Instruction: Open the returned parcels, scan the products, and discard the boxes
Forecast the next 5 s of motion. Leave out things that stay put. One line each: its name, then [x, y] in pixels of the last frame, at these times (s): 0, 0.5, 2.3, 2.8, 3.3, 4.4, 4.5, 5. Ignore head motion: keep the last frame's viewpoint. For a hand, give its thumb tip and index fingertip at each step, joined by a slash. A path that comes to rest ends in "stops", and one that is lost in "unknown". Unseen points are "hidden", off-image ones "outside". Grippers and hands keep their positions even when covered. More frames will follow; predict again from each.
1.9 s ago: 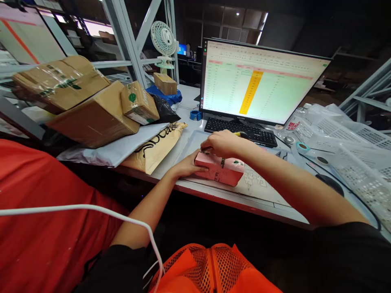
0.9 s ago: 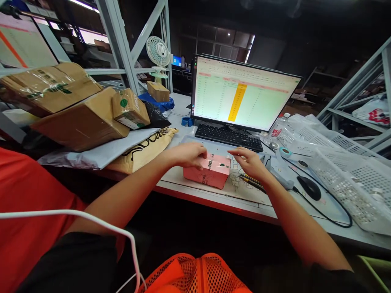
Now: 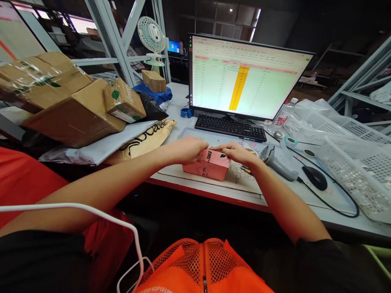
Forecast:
pink cardboard box: [207, 164] [207, 160] [336, 169] hidden hidden hidden hidden hidden
small round white jar: hidden [205, 157] hidden hidden [203, 159] [213, 139] [207, 141] [226, 139]
left hand: [198, 157]/[200, 154] [197, 180]/[201, 172] unknown
right hand: [221, 152]/[209, 152] [219, 143]/[214, 143] [344, 219]/outside unknown

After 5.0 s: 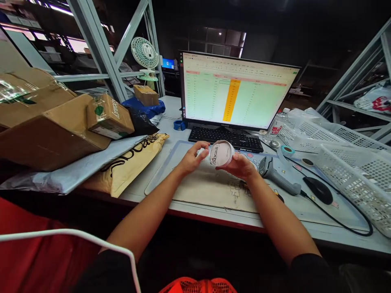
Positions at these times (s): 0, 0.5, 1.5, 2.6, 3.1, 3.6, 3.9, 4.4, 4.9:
small round white jar: [221, 154] [218, 153] [203, 156] [206, 158] [202, 161] [200, 160] [204, 159] stops
left hand: [210, 152]/[208, 152] [209, 155]/[209, 157] [195, 138]/[209, 140] [206, 141]/[211, 141] [199, 140]/[209, 154] [198, 142]/[210, 154] [202, 140]/[212, 149] [203, 141]/[212, 143] [205, 145]/[211, 152]
right hand: [233, 156]/[218, 148] [223, 155]/[216, 148] [203, 170]/[205, 143] [200, 170]/[206, 143] [208, 169]/[197, 154] [207, 169]/[195, 155] [203, 169]/[202, 149] [199, 170]/[206, 144] [239, 180]/[240, 169]

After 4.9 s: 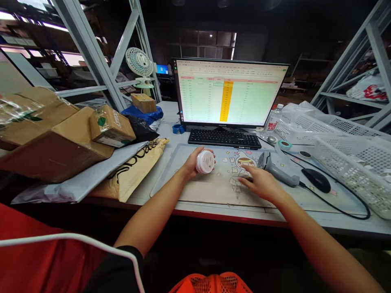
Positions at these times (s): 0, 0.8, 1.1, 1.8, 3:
small round white jar: [205, 162] [210, 168] [210, 166] [207, 153] [205, 163]
grey barcode scanner: [277, 170] [249, 172] [260, 171] [277, 170] [277, 170]
left hand: [204, 146]/[211, 152] [211, 154]/[218, 158] [210, 151]/[216, 154] [203, 153]/[208, 145] [201, 143]/[209, 155]
right hand: [240, 177]/[240, 166] [248, 183]/[243, 176] unknown

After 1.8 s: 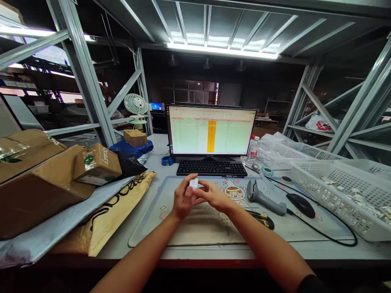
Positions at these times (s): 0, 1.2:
small round white jar: [194, 186] [194, 197]
left hand: [191, 186]/[196, 178] [189, 176]/[197, 188]
right hand: [190, 194]/[187, 183] [195, 208]/[190, 185]

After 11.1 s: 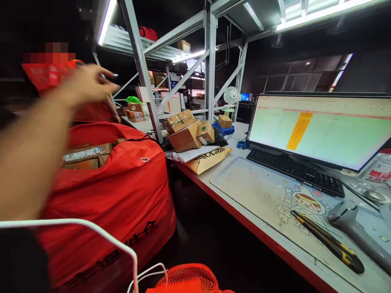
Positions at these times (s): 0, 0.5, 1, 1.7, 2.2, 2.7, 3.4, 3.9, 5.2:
yellow and black utility knife: [327, 241] [327, 241] [327, 241] [327, 241] [327, 241] [327, 241] [327, 241] [320, 233] [259, 198]
grey barcode scanner: [357, 232] [357, 232] [351, 218] [352, 189] [356, 200] [359, 209] [363, 222] stops
small brown box with green-logo tape: [206, 133] [208, 131] [210, 127] [262, 197] [250, 171] [244, 173] [245, 174] stops

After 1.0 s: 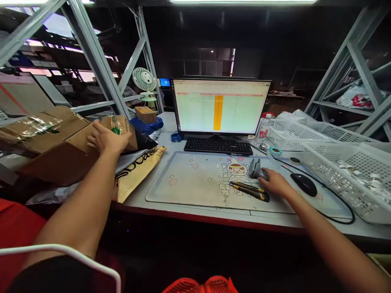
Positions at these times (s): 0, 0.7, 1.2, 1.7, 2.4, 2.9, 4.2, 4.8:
yellow and black utility knife: [250, 190] [250, 190] [250, 190] [250, 190] [250, 190] [249, 191] [205, 191] [225, 172]
grey barcode scanner: [260, 171] [257, 156] [260, 161] [262, 165] [265, 173] stops
small brown box with green-logo tape: [119, 133] [207, 191] [188, 172] [184, 174] [186, 174] [188, 175] [189, 173] [188, 180]
left hand: [132, 133]/[96, 124] [190, 197]/[203, 190] [182, 187]/[171, 163] [184, 183]/[167, 165] [185, 184]/[171, 165] [184, 184]/[177, 166] [188, 181]/[177, 168] [185, 186]/[170, 163]
right hand: [260, 178]/[263, 171] [253, 166]/[253, 162] unknown

